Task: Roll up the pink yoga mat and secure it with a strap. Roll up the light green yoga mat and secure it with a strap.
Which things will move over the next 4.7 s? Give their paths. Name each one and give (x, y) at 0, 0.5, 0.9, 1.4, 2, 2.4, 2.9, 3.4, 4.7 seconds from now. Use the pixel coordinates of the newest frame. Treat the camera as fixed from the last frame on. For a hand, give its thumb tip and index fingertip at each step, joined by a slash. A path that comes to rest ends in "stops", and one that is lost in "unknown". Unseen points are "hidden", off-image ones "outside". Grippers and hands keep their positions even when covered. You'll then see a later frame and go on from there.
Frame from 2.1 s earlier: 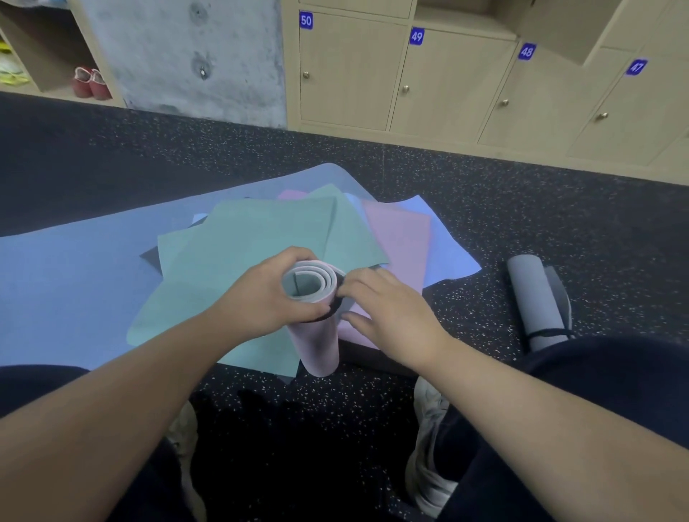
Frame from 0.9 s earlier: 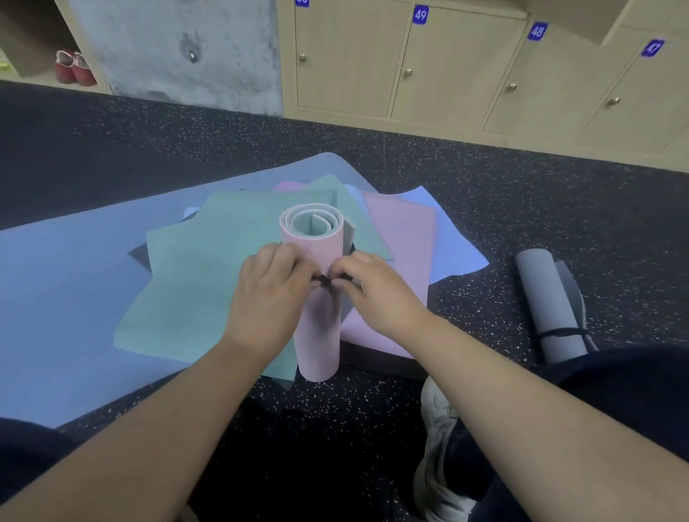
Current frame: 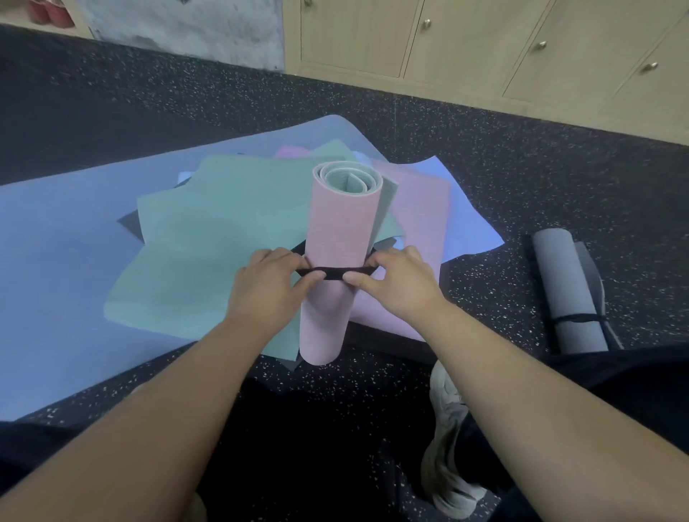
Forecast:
rolled pink yoga mat: (334, 274) (325, 265) (335, 267) (410, 197) outside outside (586, 315) (542, 303) (543, 284)
black elastic strap: (335, 273) (329, 283) (334, 289) (373, 233) (554, 232) (613, 320) (557, 304) (533, 285) (534, 258)
left hand: (318, 265)/(307, 266) (308, 275)/(305, 284) (310, 273)/(296, 226) (408, 195)/(360, 28) outside outside (581, 304)/(572, 251) (523, 313)/(517, 276) (518, 324)/(506, 294)
right hand: (343, 271)/(363, 274) (341, 264)/(379, 224) (324, 266)/(353, 216) (386, 219)/(443, 141) outside (654, 371)/outside (564, 328)/(612, 310) (528, 303)/(566, 306) (524, 350)/(551, 324)

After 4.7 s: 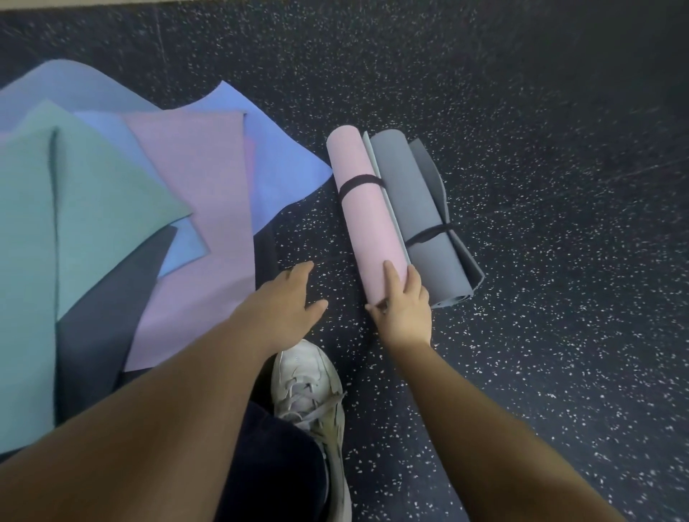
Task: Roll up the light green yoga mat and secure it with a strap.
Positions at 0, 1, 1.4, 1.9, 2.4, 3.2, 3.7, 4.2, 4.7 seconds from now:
rolled pink yoga mat: (368, 215) (344, 212) stops
light green yoga mat: (26, 285) (26, 285) (26, 285) (26, 285) (26, 285) (26, 285) (26, 285) outside outside
left hand: (326, 297)/(311, 256) (159, 212)/(59, 108) unknown
right hand: (371, 303)/(390, 261) (233, 198)/(314, 62) unknown

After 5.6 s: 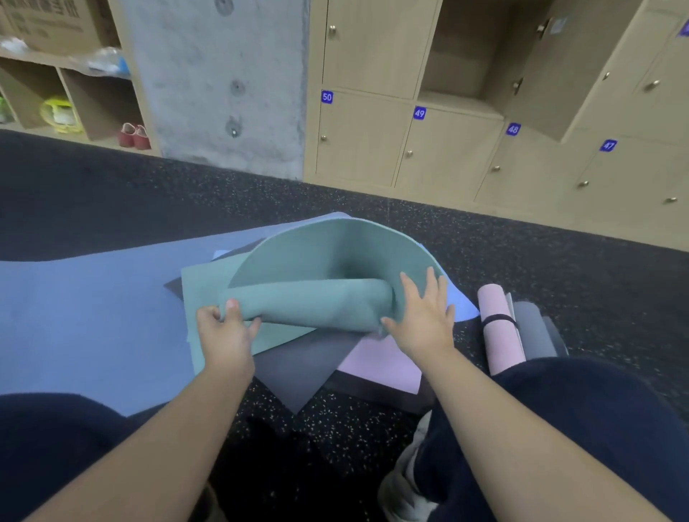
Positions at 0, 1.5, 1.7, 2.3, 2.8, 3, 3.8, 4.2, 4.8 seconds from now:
light green yoga mat: (328, 282) (255, 326) (257, 326) (258, 320) (294, 302) (315, 309) (314, 314) (313, 314) (313, 320)
left hand: (230, 297)/(228, 309) (214, 389)/(230, 367) (215, 388)/(234, 367) (220, 373)/(241, 352) (249, 353)/(261, 344) (253, 357)/(267, 347) (288, 385)/(290, 386) (299, 393)/(298, 395) (297, 411)/(290, 408)
right hand: (387, 313)/(406, 269) (328, 417)/(318, 385) (324, 422)/(317, 393) (318, 410)/(294, 399) (351, 367)/(338, 368) (366, 390)/(341, 372) (346, 409)/(336, 397) (348, 399)/(336, 395) (336, 433)/(341, 415)

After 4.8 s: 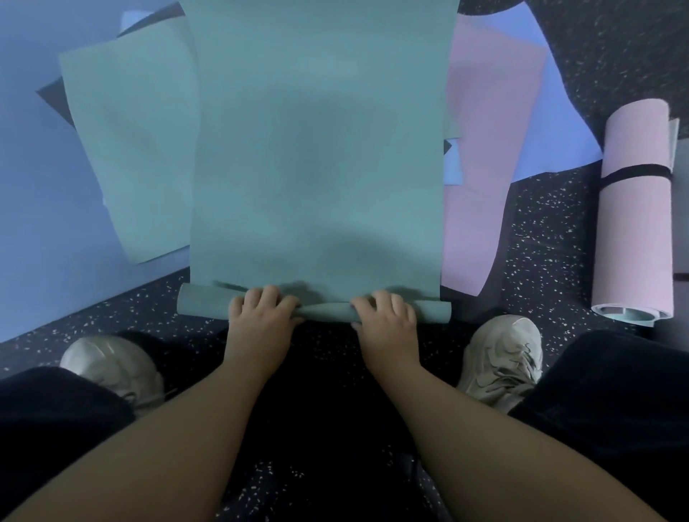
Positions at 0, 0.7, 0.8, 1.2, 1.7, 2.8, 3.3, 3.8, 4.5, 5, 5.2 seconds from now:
light green yoga mat: (318, 167) (317, 169) (316, 168) (315, 170) (316, 164) (318, 152) (316, 138) (317, 133) (319, 131) (316, 206) (319, 227)
left hand: (296, 317)/(286, 311) (290, 301)/(283, 292) (289, 304)/(281, 296) (296, 322)/(286, 295) (296, 277)/(296, 266) (303, 236)/(310, 226) (305, 253)/(310, 220) (312, 251)/(314, 204) (277, 219)/(317, 189) (286, 265)/(325, 241) (298, 302)/(328, 261)
right hand: (353, 343)/(361, 323) (354, 305)/(362, 295) (355, 316)/(359, 303) (344, 330)/(359, 305) (348, 262)/(356, 255) (349, 299)/(357, 251) (338, 263)/(355, 212) (349, 241)/(352, 194) (364, 215)/(361, 191) (364, 265)/(367, 246) (366, 286)/(369, 270)

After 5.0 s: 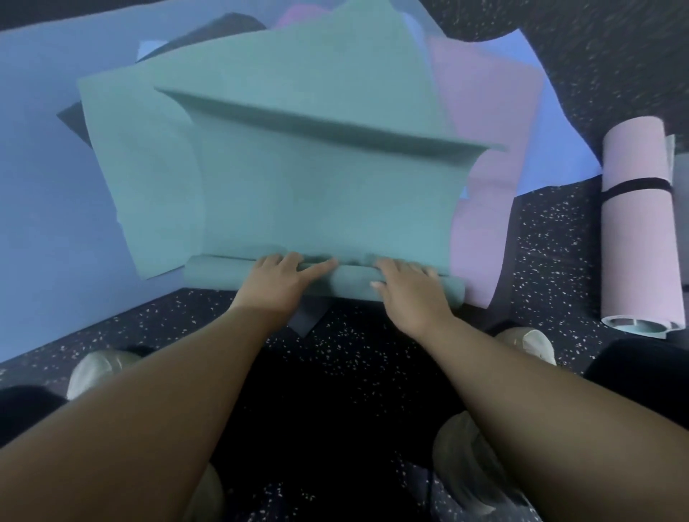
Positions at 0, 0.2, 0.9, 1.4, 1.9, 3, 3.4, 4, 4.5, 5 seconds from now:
light green yoga mat: (326, 221) (328, 241) (329, 259) (331, 254) (331, 234) (334, 199) (336, 193) (336, 178) (340, 179) (338, 270)
left hand: (297, 278)/(335, 255) (308, 316)/(338, 275) (308, 308)/(341, 266) (315, 304)/(332, 268) (329, 314)/(326, 268) (328, 250)/(330, 203) (335, 238)/(330, 182) (330, 206)/(339, 156) (322, 198)/(334, 168) (323, 295)/(342, 254)
right hand: (374, 278)/(376, 259) (376, 299)/(378, 283) (375, 328)/(364, 325) (346, 346)/(365, 300) (350, 281)/(362, 232) (360, 257)/(375, 193) (368, 234)/(372, 181) (354, 216)/(365, 162) (376, 207)/(370, 167) (373, 313)/(368, 272)

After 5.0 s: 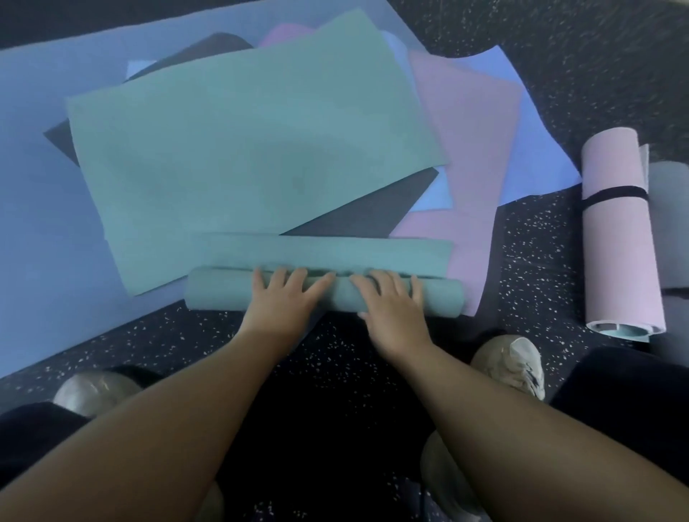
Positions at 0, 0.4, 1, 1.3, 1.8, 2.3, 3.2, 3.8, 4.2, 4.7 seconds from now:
light green yoga mat: (326, 282) (326, 304) (323, 284) (323, 282) (324, 288) (347, 290) (391, 304) (362, 286) (266, 347) outside
black elastic strap: hidden hidden hidden hidden hidden hidden (230, 367) (275, 338) (108, 237) (429, 328)
left hand: (312, 308)/(330, 267) (312, 315)/(329, 278) (315, 265)/(316, 237) (312, 285)/(291, 237) (291, 307)/(279, 256) (287, 330)/(285, 280) (276, 400)/(293, 385) (254, 366)/(256, 315) (223, 411)/(111, 237) outside/(382, 314)
right hand: (362, 324)/(356, 284) (378, 343)/(366, 299) (336, 307)/(350, 248) (335, 305)/(348, 246) (331, 312)/(357, 245) (317, 311)/(310, 265) (367, 325)/(370, 269) (349, 322)/(367, 258) (302, 394)/(316, 302) (294, 513)/(478, 335)

